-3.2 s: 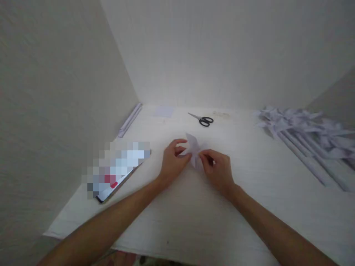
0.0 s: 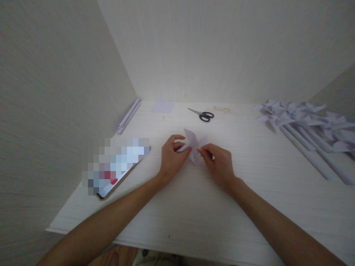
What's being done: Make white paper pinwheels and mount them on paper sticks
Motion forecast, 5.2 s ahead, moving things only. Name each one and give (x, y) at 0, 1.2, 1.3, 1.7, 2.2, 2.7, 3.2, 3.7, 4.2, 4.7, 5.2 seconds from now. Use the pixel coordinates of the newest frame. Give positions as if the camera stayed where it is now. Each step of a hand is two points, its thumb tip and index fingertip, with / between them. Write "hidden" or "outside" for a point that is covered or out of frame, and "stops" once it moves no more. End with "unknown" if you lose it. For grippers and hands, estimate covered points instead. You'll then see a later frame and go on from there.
right hand: (199, 150)/(200, 155) (197, 151)/(200, 156) (197, 151)/(200, 155) (198, 151)/(201, 155) (197, 149)/(203, 156) (197, 151)/(200, 156) (196, 153)/(195, 154) (200, 150)/(197, 149) (202, 148)/(200, 150) stops

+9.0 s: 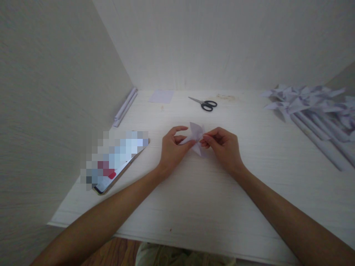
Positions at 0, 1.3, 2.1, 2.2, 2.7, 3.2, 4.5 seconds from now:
right hand: (204, 136)/(204, 139) (203, 137)/(204, 136) (204, 137)/(203, 138) (204, 139)/(201, 139) (202, 141)/(201, 144) (202, 139)/(201, 145) (199, 142)/(203, 143)

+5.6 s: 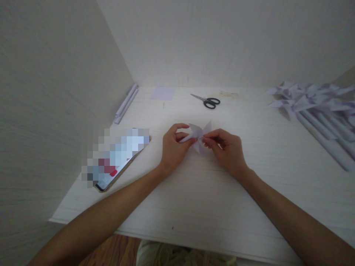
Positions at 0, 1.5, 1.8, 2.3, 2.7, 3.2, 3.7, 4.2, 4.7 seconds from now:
right hand: (205, 139)/(205, 140) (207, 136)/(208, 140) (208, 134)/(210, 139) (207, 135)/(209, 141) (207, 133)/(209, 142) (204, 138)/(206, 144) (203, 138)/(208, 144) (205, 137)/(208, 147) (204, 138)/(207, 143)

